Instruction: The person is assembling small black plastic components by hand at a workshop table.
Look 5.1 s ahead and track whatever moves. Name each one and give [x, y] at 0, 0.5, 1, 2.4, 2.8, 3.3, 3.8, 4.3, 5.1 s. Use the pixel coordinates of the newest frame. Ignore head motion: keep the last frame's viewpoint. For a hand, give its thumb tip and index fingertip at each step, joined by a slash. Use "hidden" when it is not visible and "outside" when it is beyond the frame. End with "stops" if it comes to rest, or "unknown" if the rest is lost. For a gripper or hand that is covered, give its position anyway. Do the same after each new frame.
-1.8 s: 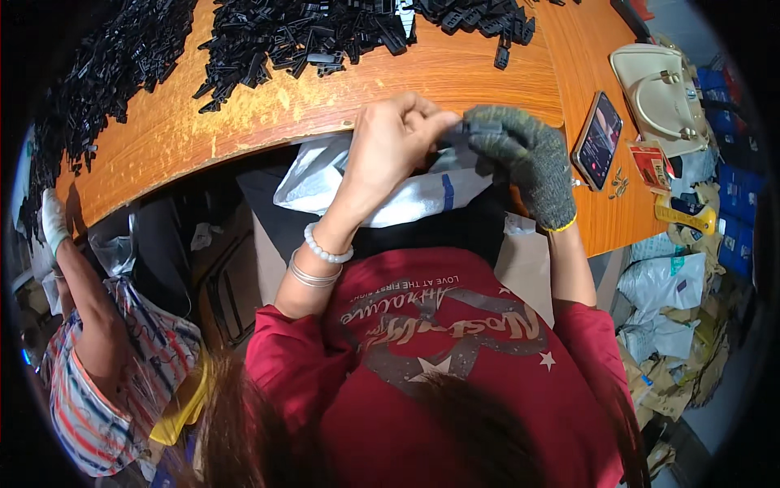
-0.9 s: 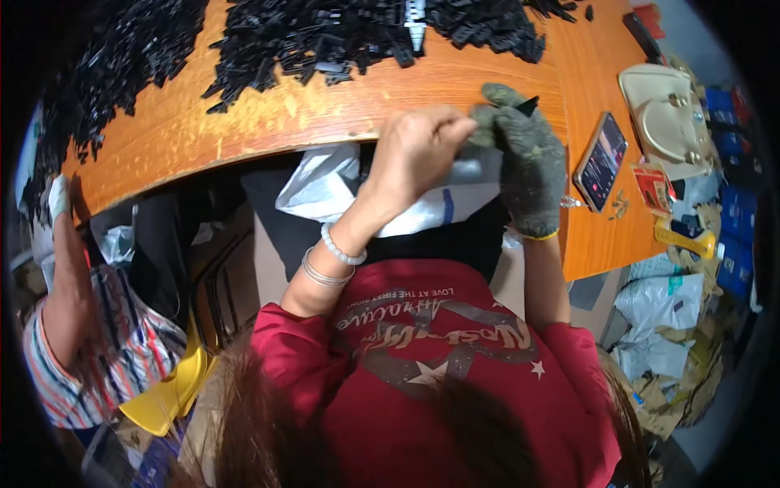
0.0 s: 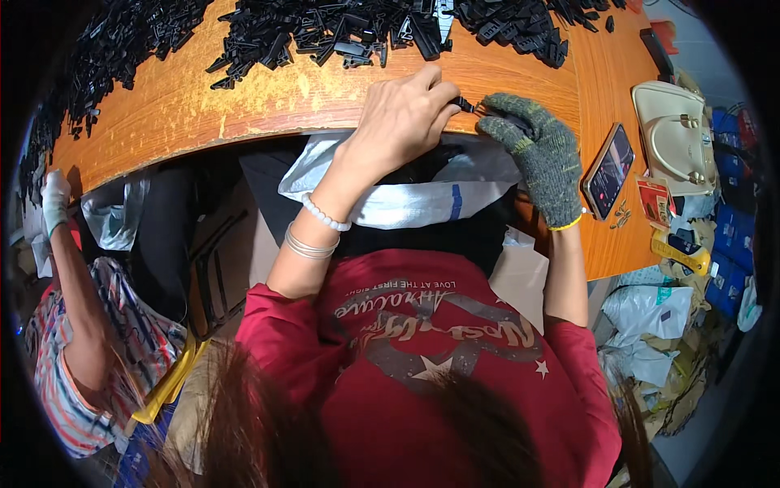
black plastic clip body with metal spring: [502, 117] [488, 115] [475, 106] hidden hidden hidden hidden hidden hidden
black plastic clip body with metal spring: hidden hidden hidden hidden hidden [500, 59] [530, 71] [533, 67] [496, 89]
left hand: [455, 107]/[450, 96] [456, 111]/[453, 102] [451, 110]/[453, 95] [490, 46]/[479, 45] [478, 44]/[475, 42] [483, 90]/[480, 87] [415, 38]/[400, 31] [413, 32]/[394, 26] [467, 96]/[456, 81]
right hand: [496, 127]/[497, 105] [485, 122]/[484, 101] [475, 119]/[485, 105] [485, 169]/[480, 141] [513, 130]/[501, 115] [493, 90]/[496, 69] [515, 88]/[500, 73] [521, 86]/[505, 72] [499, 117]/[493, 91]

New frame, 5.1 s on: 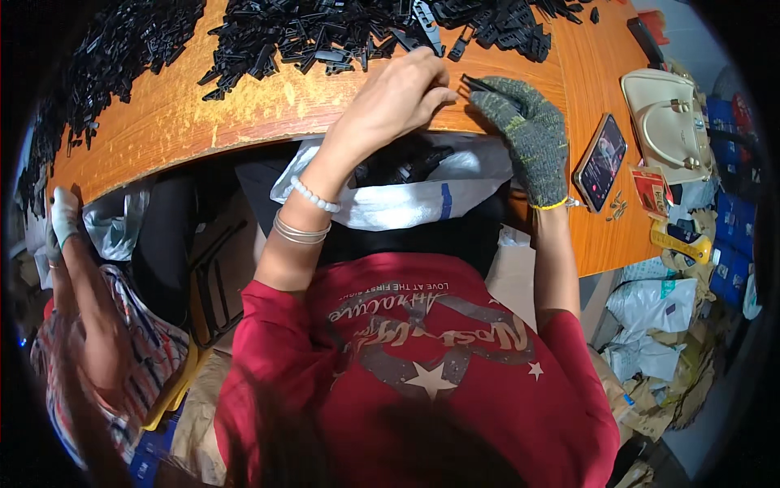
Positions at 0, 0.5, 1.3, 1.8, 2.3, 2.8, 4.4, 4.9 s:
black plastic clip body with metal spring: [479, 85] [472, 107] [453, 108] [503, 125] [449, 152] hidden hidden hidden
small black plastic clip lever: hidden [439, 98] [438, 104] [460, 111] hidden hidden hidden hidden
black plastic clip body with metal spring: [461, 45] [461, 45] [461, 45] [461, 45] [461, 45] [464, 51] [495, 75] [477, 103]
small black plastic clip lever: hidden hidden hidden hidden hidden hidden [414, 62] [443, 93]
left hand: [451, 94]/[439, 81] [437, 102]/[433, 89] [435, 111]/[435, 100] [453, 105]/[458, 104] [474, 87]/[451, 75] [462, 65]/[443, 64] [416, 71]/[399, 65] [437, 97]/[433, 82]
right hand: [484, 113]/[476, 88] [479, 133]/[466, 113] [449, 113]/[458, 96] [500, 138]/[487, 113] [469, 178]/[464, 148] [486, 136]/[480, 117] [499, 100]/[489, 81] [474, 127]/[470, 102]

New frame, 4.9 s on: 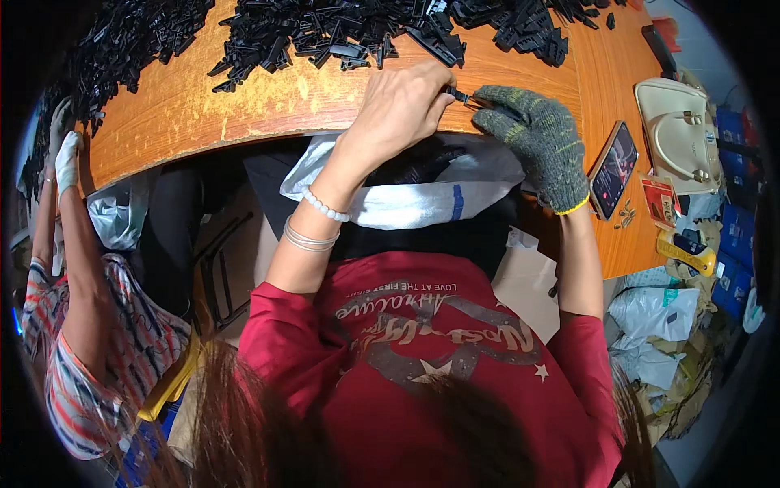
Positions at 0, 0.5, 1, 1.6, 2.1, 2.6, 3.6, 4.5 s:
black plastic clip body with metal spring: [490, 105] [458, 97] [469, 94] [514, 131] [501, 137] [497, 144] hidden hidden
small black plastic clip lever: [456, 94] [447, 94] [452, 91] [481, 119] [472, 130] [469, 138] hidden hidden
left hand: [450, 97]/[446, 82] [448, 100]/[450, 89] [448, 96]/[447, 82] [469, 100]/[471, 108] [479, 117]/[468, 125] [482, 116]/[462, 114] [473, 78]/[465, 56] [441, 46]/[427, 37]
right hand: [487, 129]/[483, 104] [465, 104]/[471, 90] [461, 103]/[463, 83] [504, 145]/[495, 124] [497, 147]/[484, 134] [491, 156]/[483, 140] [503, 79]/[489, 59] [511, 86]/[505, 72]

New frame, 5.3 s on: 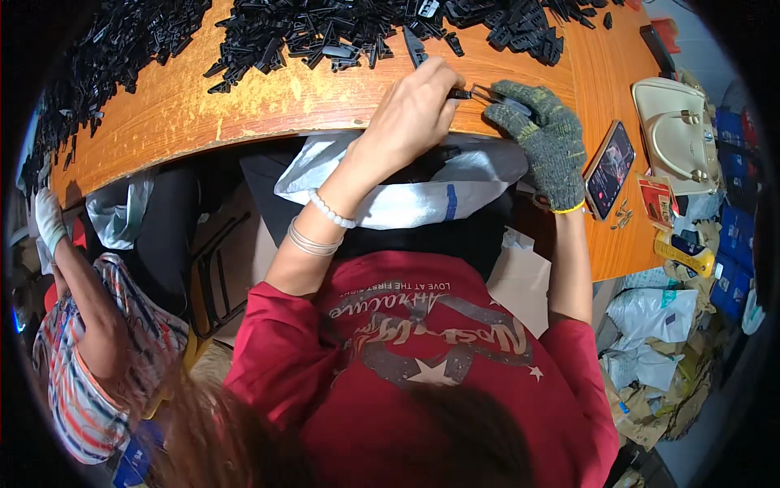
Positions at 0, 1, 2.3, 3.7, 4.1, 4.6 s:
black plastic clip body with metal spring: [507, 102] [469, 111] [508, 130] hidden hidden hidden
small black plastic clip lever: [458, 94] [453, 104] [481, 127] hidden hidden hidden
black plastic clip body with metal spring: [414, 48] [414, 48] [414, 48] [439, 64] [473, 84] [478, 103]
left hand: [456, 99]/[459, 83] [449, 114]/[452, 100] [479, 119]/[468, 125] [421, 55]/[432, 38] [424, 79]/[391, 77] [434, 102]/[437, 89]
right hand: [494, 115]/[499, 94] [459, 124]/[476, 109] [514, 139]/[510, 113] [487, 103]/[486, 81] [482, 103]/[485, 77] [482, 119]/[479, 96]

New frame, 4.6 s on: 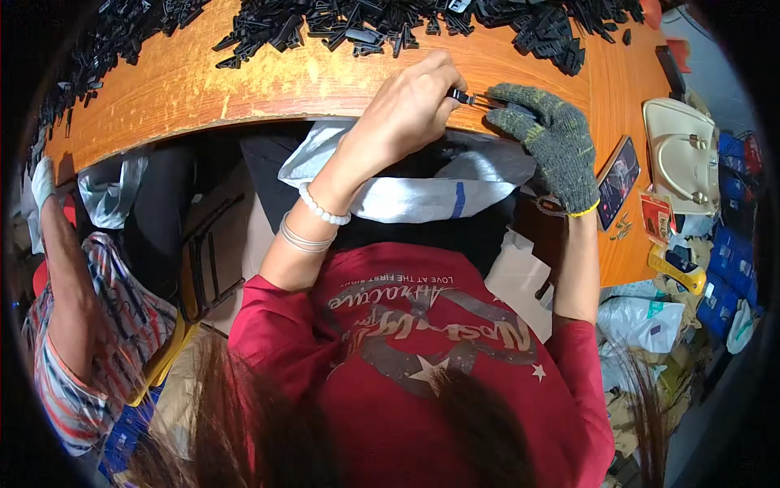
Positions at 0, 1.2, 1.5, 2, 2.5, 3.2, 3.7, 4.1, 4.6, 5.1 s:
black plastic clip body with metal spring: [497, 104] [475, 106] [488, 109] [522, 141] hidden hidden hidden hidden hidden hidden
black plastic clip body with metal spring: hidden hidden hidden hidden hidden hidden [542, 63] [543, 65] [543, 74] [513, 99]
small black plastic clip lever: hidden hidden hidden hidden hidden hidden hidden [463, 55] [476, 58] [486, 89]
left hand: [451, 98]/[456, 85] [455, 106]/[460, 94] [455, 104]/[453, 94] [488, 120]/[485, 124] [450, 90]/[431, 102] [460, 10]/[448, 9] [472, 32]/[457, 24] [453, 64]/[449, 48] [468, 62]/[466, 50] [479, 89]/[483, 77]
right hand: [499, 120]/[497, 97] [468, 115]/[486, 105] [482, 125]/[485, 102] [503, 151]/[495, 122] [510, 151]/[497, 129] [522, 111]/[501, 97] [522, 69]/[511, 55] [530, 74]/[519, 55] [533, 90]/[531, 78] [514, 115]/[515, 96]

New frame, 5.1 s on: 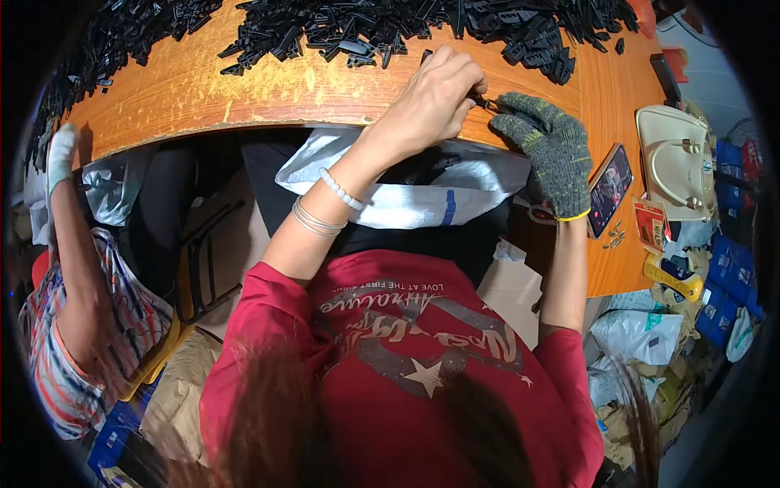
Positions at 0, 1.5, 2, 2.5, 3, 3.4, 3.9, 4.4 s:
black plastic clip body with metal spring: [503, 109] [507, 117] [527, 144] [487, 157] hidden hidden hidden hidden
small black plastic clip lever: [477, 99] [474, 106] [502, 139] [460, 158] hidden hidden hidden hidden
black plastic clip body with metal spring: hidden hidden hidden hidden hidden [485, 105] [501, 97] [509, 96]
small black plastic clip lever: hidden hidden [444, 61] [444, 61] [444, 61] [444, 61] [456, 75] [466, 87]
left hand: [470, 99]/[474, 87] [456, 104]/[454, 98] [494, 130]/[492, 132] [443, 71]/[431, 72] [432, 7]/[417, 7] [479, 95]/[466, 98] [452, 64]/[433, 58] [459, 87]/[453, 79]
right hand: [504, 124]/[506, 106] [506, 138]/[500, 116] [529, 152]/[521, 126] [497, 169]/[488, 146] [503, 163]/[497, 142] [488, 108]/[489, 74] [505, 126]/[502, 106] [507, 119]/[506, 95]

